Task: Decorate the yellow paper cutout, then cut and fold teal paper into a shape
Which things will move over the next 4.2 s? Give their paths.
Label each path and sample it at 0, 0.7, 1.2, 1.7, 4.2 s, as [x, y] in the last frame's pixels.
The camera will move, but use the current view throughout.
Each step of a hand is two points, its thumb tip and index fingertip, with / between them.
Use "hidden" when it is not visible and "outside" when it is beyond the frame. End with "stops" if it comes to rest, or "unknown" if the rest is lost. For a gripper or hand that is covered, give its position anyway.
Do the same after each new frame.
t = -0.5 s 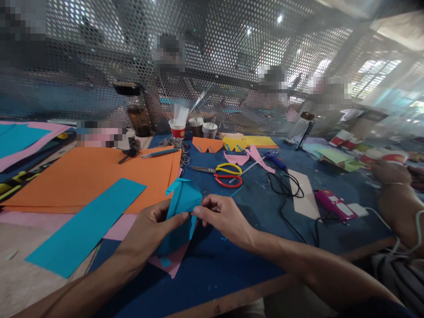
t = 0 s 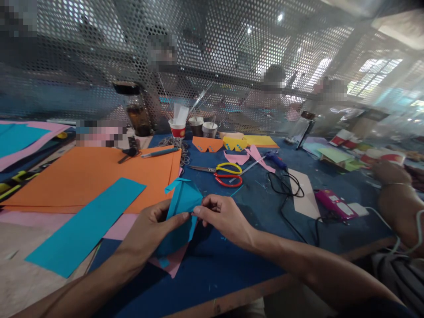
right hand: [193, 209]/[201, 215] [192, 211]/[202, 216] [191, 212]/[202, 216] [190, 218]/[199, 216] [188, 220]/[199, 221]

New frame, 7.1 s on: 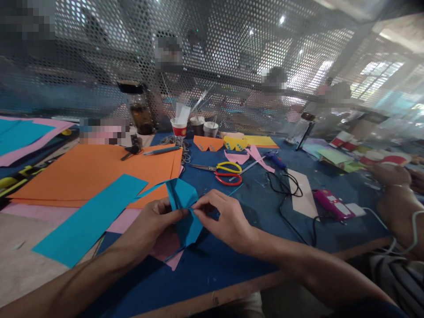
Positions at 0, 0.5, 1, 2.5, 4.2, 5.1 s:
teal folded paper glasses: [184, 212] [184, 212] [182, 210] [201, 203] [202, 223] [206, 220]
left hand: [195, 213]/[191, 210] [195, 211]/[191, 211] [191, 209]/[190, 210] [193, 219]/[193, 221] [185, 224]/[192, 221] [190, 218]/[192, 220]
right hand: [197, 210]/[194, 211] [197, 210]/[193, 214] [208, 200]/[202, 193] [211, 201]/[217, 210] [226, 171]/[212, 192] [213, 186]/[205, 212]

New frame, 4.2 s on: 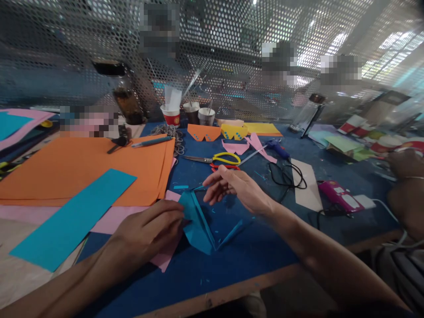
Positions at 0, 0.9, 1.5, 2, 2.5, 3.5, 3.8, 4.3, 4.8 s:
left hand: [176, 222]/[184, 219] [181, 216]/[184, 218] [181, 212]/[182, 215] [179, 210]/[181, 213] [179, 210]/[181, 213] [180, 210]/[181, 215] [176, 208]/[181, 213] [165, 198]/[171, 197] [180, 212]/[183, 213]
right hand: [219, 164]/[204, 188] [204, 183]/[197, 209] [194, 209]/[195, 211] [191, 212]/[192, 214] stops

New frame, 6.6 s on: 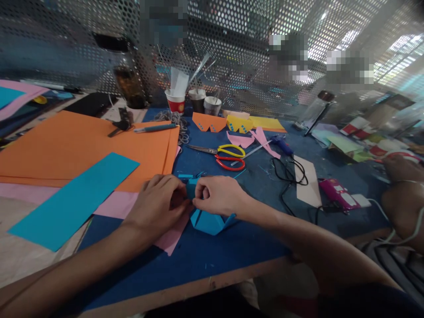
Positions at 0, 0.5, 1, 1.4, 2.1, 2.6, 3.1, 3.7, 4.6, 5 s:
teal folded paper glasses: [203, 214] [204, 214] [204, 216] [204, 216] [202, 210] [208, 213] [206, 210] [210, 213] [160, 181] [176, 172]
left hand: [189, 199]/[182, 197] [186, 199]/[184, 196] [183, 198]/[184, 195] [183, 198]/[184, 195] [190, 201]/[194, 202] [188, 211]/[193, 210] [176, 223]/[196, 222] [184, 218]/[196, 221] [177, 193]/[174, 193] [164, 172]/[162, 179]
right hand: [197, 201]/[199, 200] [198, 203]/[198, 199] [193, 202]/[198, 198] [197, 202]/[198, 199] [214, 249]/[213, 246] [216, 254]/[203, 239] [207, 245]/[201, 233] [240, 222]/[242, 207] [143, 167]/[147, 155] [211, 166]/[218, 168]

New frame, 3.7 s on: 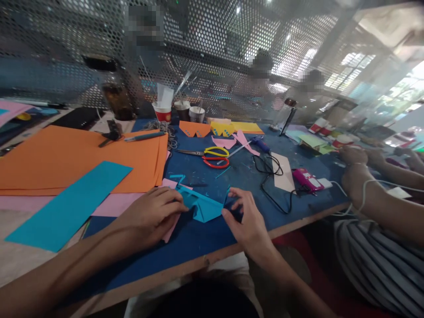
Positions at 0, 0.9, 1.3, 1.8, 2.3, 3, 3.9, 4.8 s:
teal folded paper glasses: [200, 204] [154, 178] [167, 170] [171, 167] [171, 168] [174, 166] stops
left hand: [177, 210]/[188, 213] [170, 186]/[166, 188] [157, 170]/[155, 177] [161, 172]/[152, 182] [167, 180]/[165, 175] [167, 181]/[169, 173] [162, 179]/[163, 174] [163, 179]/[161, 174]
right hand: [227, 209]/[228, 196] [142, 161]/[144, 153] [197, 162]/[204, 164] [188, 168]/[192, 168] [187, 173]/[188, 170] [186, 174]/[188, 169] [191, 166]/[189, 169] [193, 165]/[191, 169]

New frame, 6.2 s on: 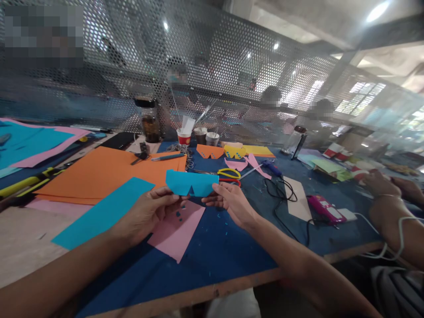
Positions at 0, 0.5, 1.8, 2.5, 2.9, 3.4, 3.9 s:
teal folded paper glasses: [192, 183] [192, 184] [192, 183] [182, 203] [185, 219] [184, 222] [184, 222]
left hand: [182, 197]/[181, 191] [182, 198]/[182, 192] [182, 196]/[178, 194] [183, 195]/[182, 195] [191, 205]/[192, 209] [192, 212]/[192, 215] [196, 217]/[190, 220]
right hand: [213, 183]/[208, 191] [212, 184]/[211, 192] [210, 185]/[210, 195] [206, 206]/[194, 201] [198, 208]/[193, 204] [195, 211]/[195, 214] [196, 213]/[195, 213]

